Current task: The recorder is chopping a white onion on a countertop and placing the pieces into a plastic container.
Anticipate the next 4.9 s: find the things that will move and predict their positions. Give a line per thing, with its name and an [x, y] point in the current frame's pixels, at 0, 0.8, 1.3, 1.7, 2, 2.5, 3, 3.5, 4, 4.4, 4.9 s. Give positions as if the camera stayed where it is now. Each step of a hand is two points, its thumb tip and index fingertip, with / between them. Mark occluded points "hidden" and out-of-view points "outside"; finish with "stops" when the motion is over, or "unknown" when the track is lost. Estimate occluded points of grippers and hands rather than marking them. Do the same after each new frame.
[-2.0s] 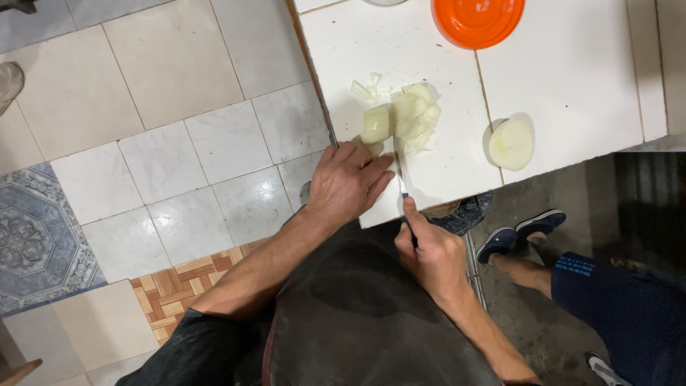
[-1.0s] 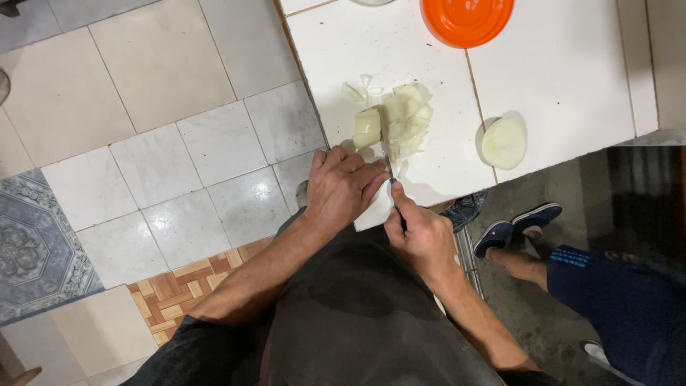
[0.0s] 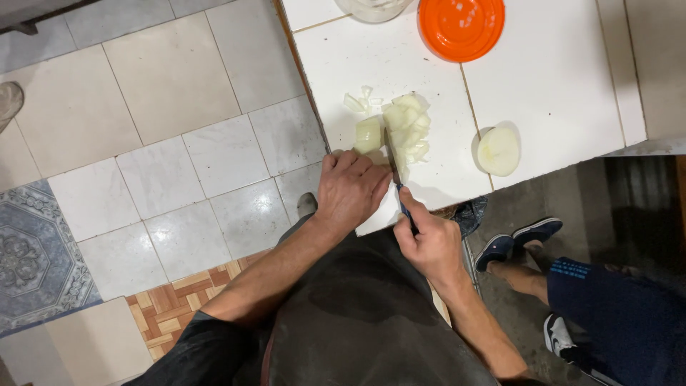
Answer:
blue-handled knife: [397, 178] [386, 166] [396, 161] [388, 165] [386, 166] [386, 163] [387, 162] [391, 160] [389, 159] stops
left hand: [392, 167]/[383, 174] [374, 157]/[371, 119] [376, 158]/[374, 124] [377, 157]/[375, 126] [377, 155]/[374, 125] [378, 154]/[374, 126] [378, 154]/[375, 127] [378, 156]/[377, 128] [375, 158]/[372, 124] [378, 159]/[376, 127] [379, 159]/[378, 129]
right hand: [404, 217]/[400, 193] [397, 197]/[390, 175] [402, 197]/[398, 172] [392, 200]/[389, 175] [392, 204]/[389, 177] [393, 200]/[389, 172] [394, 197]/[389, 171] [405, 195]/[395, 177] [405, 202]/[395, 181] [404, 199]/[394, 179] [391, 194]/[386, 169]

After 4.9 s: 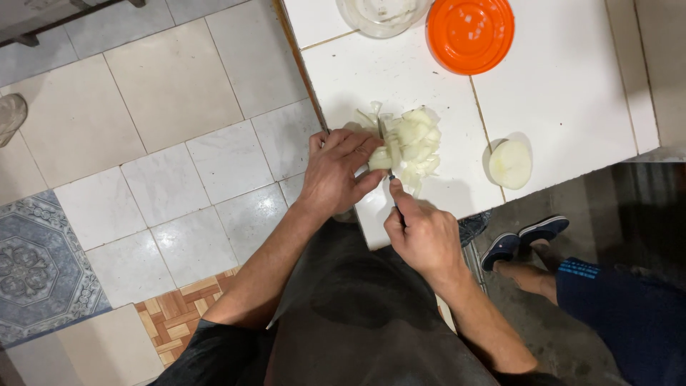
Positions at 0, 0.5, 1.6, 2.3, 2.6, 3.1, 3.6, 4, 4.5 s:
blue-handled knife: [390, 172] [389, 176] [408, 179] [397, 181] [397, 178] [398, 178] [396, 178] [393, 176] [394, 189]
white onion chunk: [379, 157] [378, 156] [388, 161] [383, 166] [385, 168] [387, 169] [386, 166] [387, 165] [388, 160]
left hand: [385, 172]/[384, 142] [385, 173]/[380, 141] [390, 191]/[384, 139] [389, 186]/[386, 143] [390, 183]/[390, 147] [390, 180]/[389, 151] [391, 174]/[389, 148] [392, 171]/[388, 149] [391, 168]/[388, 146]
right hand: [399, 208]/[393, 183] [395, 212]/[391, 187] [415, 212]/[410, 187] [407, 213]/[397, 187] [407, 212]/[400, 186] [405, 210]/[400, 185] [400, 214]/[399, 189] [396, 207]/[394, 183] [403, 223]/[400, 200]

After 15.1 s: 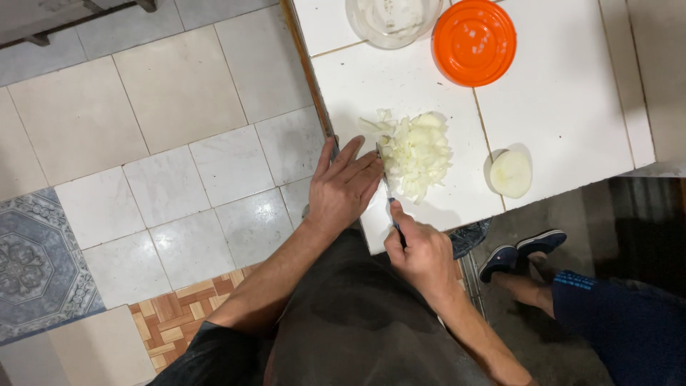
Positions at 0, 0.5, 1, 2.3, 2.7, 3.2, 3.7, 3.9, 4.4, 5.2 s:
blue-handled knife: [389, 195] [406, 191] [447, 210] [468, 174] stops
pile of chopped onion: [418, 153] [418, 153] [418, 153] [415, 160] [397, 153] [410, 166] [400, 162] [391, 166] [384, 178] [335, 208]
clear plastic container: [391, 16] [391, 16] [391, 16] [286, 201] [310, 201] [325, 213] [339, 215] [337, 212] stops
left hand: [381, 168]/[381, 162] [391, 175]/[401, 171] [392, 150]/[404, 141] [260, 198]/[261, 191] [296, 195]/[291, 182] [317, 199]/[314, 186] [335, 197]/[333, 188] [330, 189]/[330, 184] stops
right hand: [396, 228]/[393, 209] [416, 215]/[406, 196] [455, 236]/[446, 217] [393, 190]/[430, 143] [360, 177]/[375, 129] [389, 183]/[397, 155] [367, 177]/[379, 137] [365, 184]/[369, 171] [355, 198]/[363, 165] [322, 219]/[329, 213]

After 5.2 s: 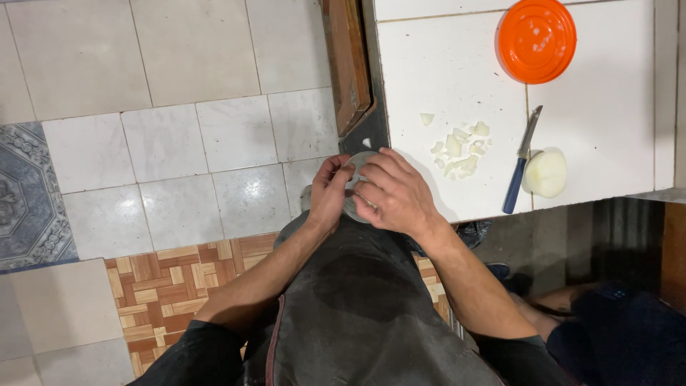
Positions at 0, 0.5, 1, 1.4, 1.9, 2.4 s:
pile of chopped onion: [362, 184] [363, 185] [362, 190] [355, 186] [346, 177] [331, 167]
clear plastic container: [362, 184] [363, 187] [364, 192] [357, 188] [349, 178] [335, 171]
left hand: [353, 164]/[354, 159] [348, 164]/[350, 159] [347, 169]/[348, 164] [336, 167]/[338, 161] [321, 158]/[324, 154] [305, 152]/[307, 147]
right hand: [350, 192]/[358, 187] [483, 139]/[473, 130] [384, 181]/[374, 180] [433, 133]/[433, 116] [405, 178]/[402, 155] [335, 215]/[334, 184]

